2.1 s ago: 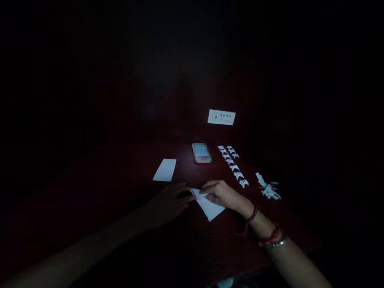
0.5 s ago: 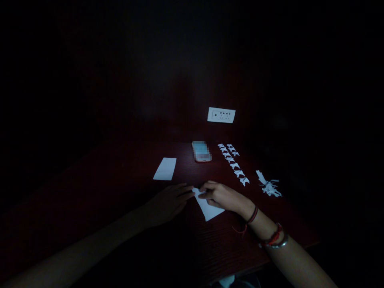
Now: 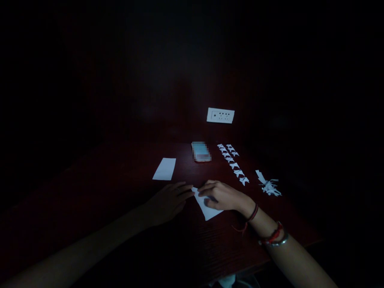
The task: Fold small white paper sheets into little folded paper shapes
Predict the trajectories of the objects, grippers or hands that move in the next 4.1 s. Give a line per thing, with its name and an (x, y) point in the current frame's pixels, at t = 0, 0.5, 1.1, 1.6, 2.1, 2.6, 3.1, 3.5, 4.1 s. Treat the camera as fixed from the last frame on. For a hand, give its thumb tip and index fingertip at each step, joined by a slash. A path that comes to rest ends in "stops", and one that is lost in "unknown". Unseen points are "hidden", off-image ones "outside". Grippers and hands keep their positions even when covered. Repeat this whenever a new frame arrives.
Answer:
white paper sheet: (207, 207) (207, 208) (209, 206) (207, 205) (206, 199) (200, 193) stops
left hand: (184, 202)/(195, 194) (184, 203)/(195, 191) (185, 203)/(197, 191) (183, 202)/(195, 191) (183, 202)/(192, 192) (191, 212)/(199, 204) (191, 212)/(201, 205) stops
right hand: (207, 202)/(198, 196) (207, 203)/(199, 199) (204, 194)/(196, 190) (207, 194)/(205, 195) (221, 194)/(221, 196) (207, 185)/(207, 175) (209, 188)/(205, 176) (209, 186)/(206, 174) (205, 191)/(199, 179)

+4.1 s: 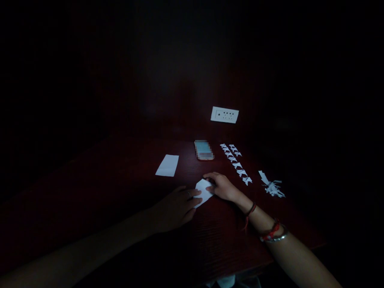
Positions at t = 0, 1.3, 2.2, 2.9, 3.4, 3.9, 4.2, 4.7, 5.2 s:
white paper sheet: (203, 190) (201, 191) (198, 193) (200, 191) (199, 189) stops
left hand: (195, 209)/(205, 203) (189, 194)/(197, 185) (187, 200)/(202, 187) (192, 202)/(201, 191) (188, 199)/(197, 197) (189, 191)/(193, 194) (189, 188)/(190, 193) (190, 188)/(185, 192) (190, 190)/(183, 192)
right hand: (208, 189)/(202, 177) (214, 189)/(202, 184) (213, 193)/(202, 192) (213, 190)/(201, 184) (212, 202)/(206, 190) (211, 191)/(206, 192) (211, 192)/(207, 194) (211, 192)/(209, 193) (215, 192)/(210, 193)

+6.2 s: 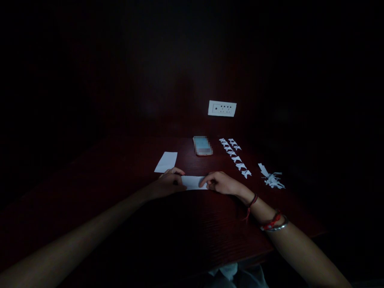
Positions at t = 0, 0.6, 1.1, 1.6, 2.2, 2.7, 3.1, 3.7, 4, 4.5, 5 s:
left hand: (186, 189)/(181, 189) (184, 188)/(182, 184) (184, 188)/(182, 186) (182, 189)/(179, 187) (183, 187)/(184, 187) (185, 186)/(187, 183) (183, 189)/(186, 190) (182, 213)/(192, 200) (189, 212)/(198, 199) (187, 210)/(197, 200) (188, 205)/(196, 199)
right hand: (209, 186)/(201, 187) (200, 190)/(189, 189) (200, 192)/(196, 192) (224, 190)/(221, 193) (198, 187)/(200, 187) (198, 186)/(195, 183) (203, 190)/(198, 189) (207, 179)/(205, 167) (204, 182)/(199, 184) (204, 189)/(197, 190) (204, 188)/(198, 191)

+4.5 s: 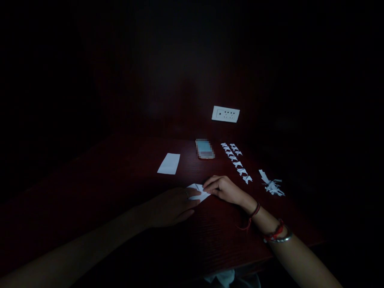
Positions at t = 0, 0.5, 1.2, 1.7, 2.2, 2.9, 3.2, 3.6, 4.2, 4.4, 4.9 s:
white paper sheet: (200, 192) (201, 193) (201, 193) (201, 194) (201, 194) (201, 194) (201, 193) (198, 193) (192, 191) (192, 188) (199, 190)
left hand: (193, 212)/(202, 203) (193, 208)/(200, 203) (192, 208)/(199, 203) (192, 209)/(198, 206) (192, 210)/(199, 206) (191, 211)/(198, 205) (192, 210)/(198, 204) (189, 209)/(201, 197) (185, 187)/(183, 173) (187, 192)/(187, 171) (193, 200)/(197, 195)
right hand: (209, 192)/(202, 194) (209, 192)/(202, 194) (209, 192)/(203, 195) (211, 193)/(202, 193) (211, 194)/(201, 192) (218, 187)/(211, 187) (213, 190)/(207, 191) (213, 187)/(206, 185) (208, 192)/(202, 189) (206, 193)/(198, 189) (208, 193)/(199, 188)

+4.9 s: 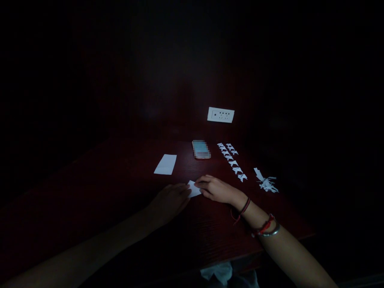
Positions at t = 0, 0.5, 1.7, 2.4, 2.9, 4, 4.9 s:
left hand: (189, 198)/(193, 193) (189, 198)/(192, 195) (183, 192)/(180, 196) (182, 190)/(182, 189) (175, 195)/(186, 196) (166, 196)/(183, 194) (171, 198)/(186, 196)
right hand: (202, 192)/(194, 187) (203, 197)/(195, 188) (194, 192)/(195, 193) (193, 191)/(192, 187) (196, 193)/(186, 193) (204, 196)/(201, 198) (204, 194)/(195, 192)

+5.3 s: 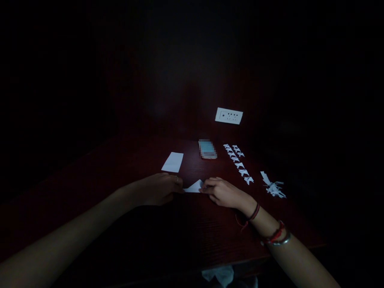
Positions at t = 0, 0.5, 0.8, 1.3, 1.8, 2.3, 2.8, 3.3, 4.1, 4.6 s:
white paper sheet: (194, 188) (196, 187) (195, 187) (196, 187) (195, 188) (195, 195) (202, 196) (201, 196) (198, 186) (201, 183)
left hand: (174, 195)/(188, 196) (172, 190)/(189, 189) (171, 191)/(186, 192) (181, 187)/(188, 184) (185, 199)/(187, 200) (186, 204)/(198, 204) (191, 214)/(204, 208) (193, 197)/(201, 192) (192, 177)/(194, 179) (200, 188)/(202, 185)
right hand: (209, 195)/(200, 193) (211, 194)/(200, 192) (210, 194)/(200, 192) (209, 191)/(199, 184) (209, 195)/(202, 195) (207, 198)/(202, 198) (205, 180)/(203, 179) (202, 183)/(201, 179) (203, 177)/(204, 179) (207, 177)/(204, 166)

